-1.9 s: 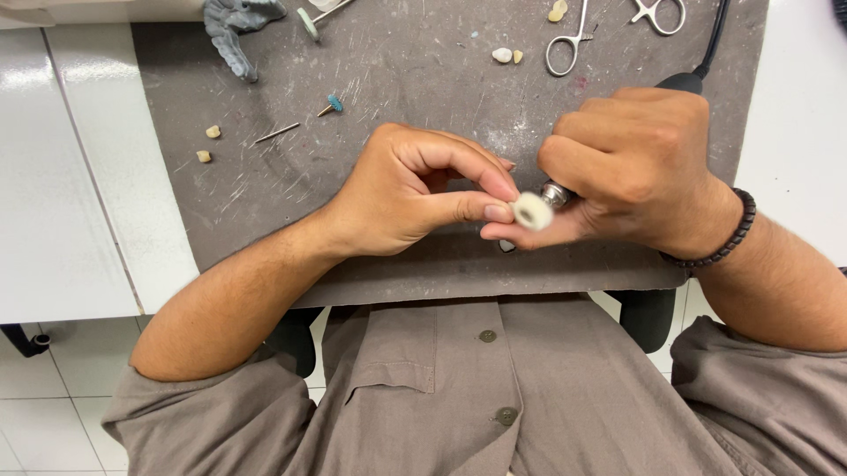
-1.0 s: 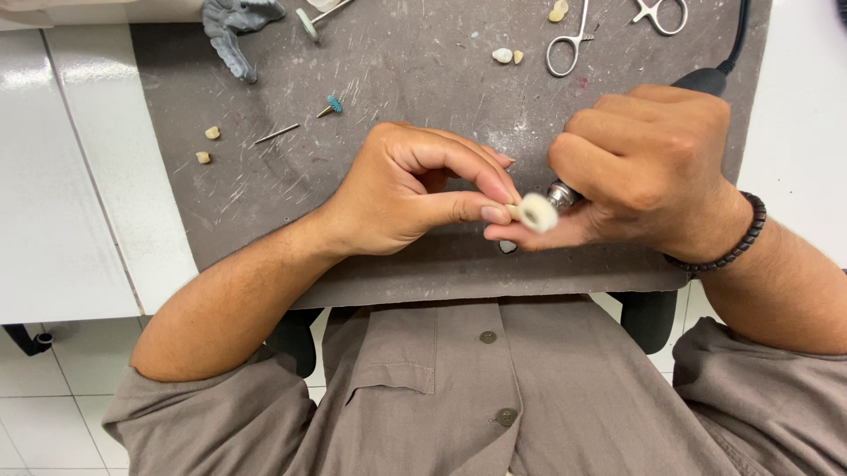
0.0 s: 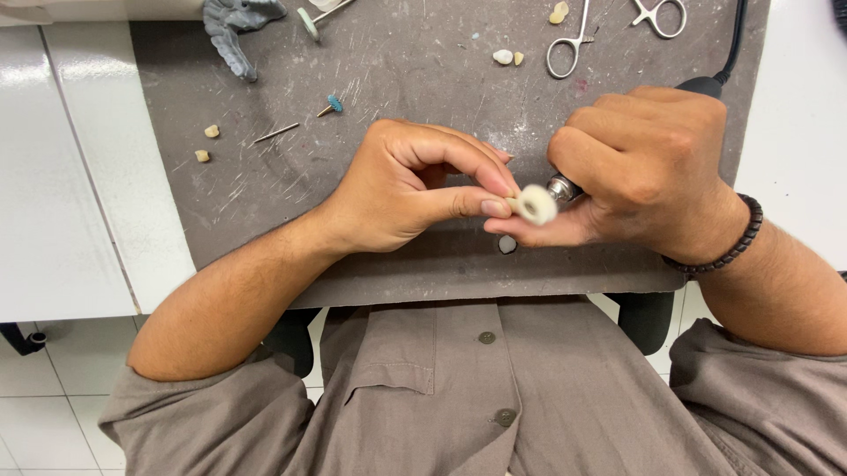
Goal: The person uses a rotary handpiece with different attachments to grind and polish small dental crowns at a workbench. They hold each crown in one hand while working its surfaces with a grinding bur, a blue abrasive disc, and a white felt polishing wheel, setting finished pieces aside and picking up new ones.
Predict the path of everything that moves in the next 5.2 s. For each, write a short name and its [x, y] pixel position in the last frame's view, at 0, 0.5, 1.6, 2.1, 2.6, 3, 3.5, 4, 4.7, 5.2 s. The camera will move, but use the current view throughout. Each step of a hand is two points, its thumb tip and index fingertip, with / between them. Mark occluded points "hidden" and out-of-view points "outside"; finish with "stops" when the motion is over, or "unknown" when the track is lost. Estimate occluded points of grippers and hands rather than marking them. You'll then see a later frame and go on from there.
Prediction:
rotary handpiece with white felt wheel: [562, 188] [553, 195] [576, 175] [569, 176] [550, 151] [585, 156] [588, 196] [545, 94] [600, 22] [667, 12]
small beige dental crown: [512, 204] hidden [488, 129] [492, 131] [504, 159] [503, 158] [502, 157] [512, 131] [526, 95] [526, 95]
left hand: [494, 207]/[499, 195] [495, 214]/[491, 187] [472, 145]/[486, 128] [485, 152]/[496, 128] [492, 174]/[500, 152] [486, 171]/[490, 157] [485, 162]/[494, 119] [455, 82]/[461, 46] outside unknown
right hand: [493, 227]/[604, 181] [492, 235]/[604, 186] [512, 162]/[526, 131] [504, 160]/[522, 137] [480, 179]/[580, 155] [499, 186]/[573, 153] [513, 176]/[520, 151] [489, 89]/[553, 90] outside/[603, 14] outside/[651, 6]

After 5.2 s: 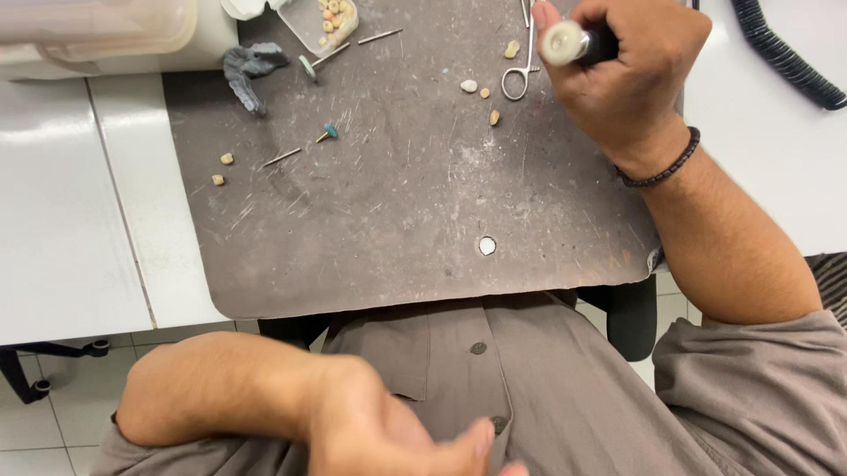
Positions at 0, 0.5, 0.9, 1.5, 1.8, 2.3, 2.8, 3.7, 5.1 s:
rotary handpiece with white felt wheel: [590, 44] [612, 20] [562, 92] [511, 166] [516, 154] [541, 165] [531, 193] [522, 182] [525, 172]
small beige dental crown: [494, 118] hidden hidden hidden [473, 173] [470, 144] [462, 158] [447, 146] [467, 130]
right hand: [547, 23]/[578, 40] [569, 24]/[585, 22] [519, 83]/[529, 80] [469, 202]/[535, 159] [471, 198]/[543, 150] [478, 167]/[490, 129] [484, 171]/[466, 155] [481, 163]/[470, 149] [475, 146]/[473, 126]

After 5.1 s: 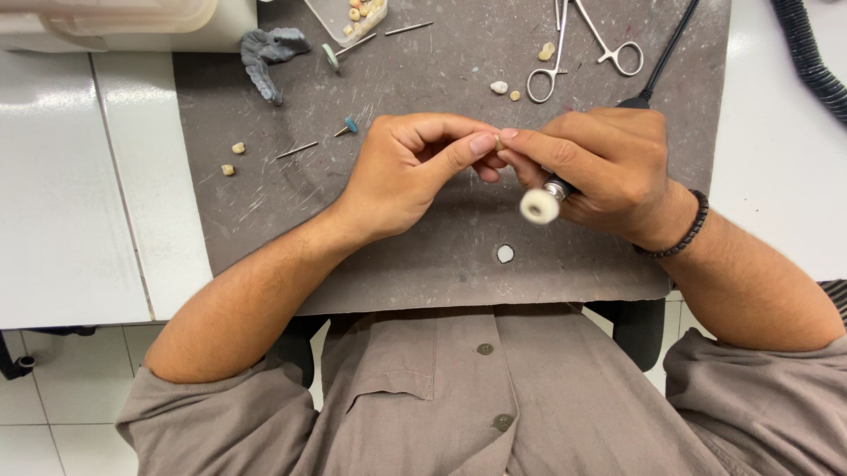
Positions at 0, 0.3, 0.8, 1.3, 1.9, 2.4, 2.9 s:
rotary handpiece with white felt wheel: [557, 188] [564, 190] [563, 205] [556, 192] [560, 193] [543, 179] [563, 172]
small beige dental crown: [499, 140] [503, 149] [499, 172] [492, 142] [497, 164] [505, 186] [504, 185]
left hand: [483, 142]/[503, 138] [485, 154]/[507, 145] [491, 183]/[508, 168] [483, 151]/[500, 130] [493, 176]/[499, 149] [504, 209]/[505, 178] [499, 202]/[497, 175]
right hand: [505, 156]/[506, 136] [509, 159]/[513, 139] [509, 195]/[498, 169] [498, 179]/[502, 153] [503, 206]/[518, 159] [493, 218]/[571, 178] [503, 214]/[592, 170]

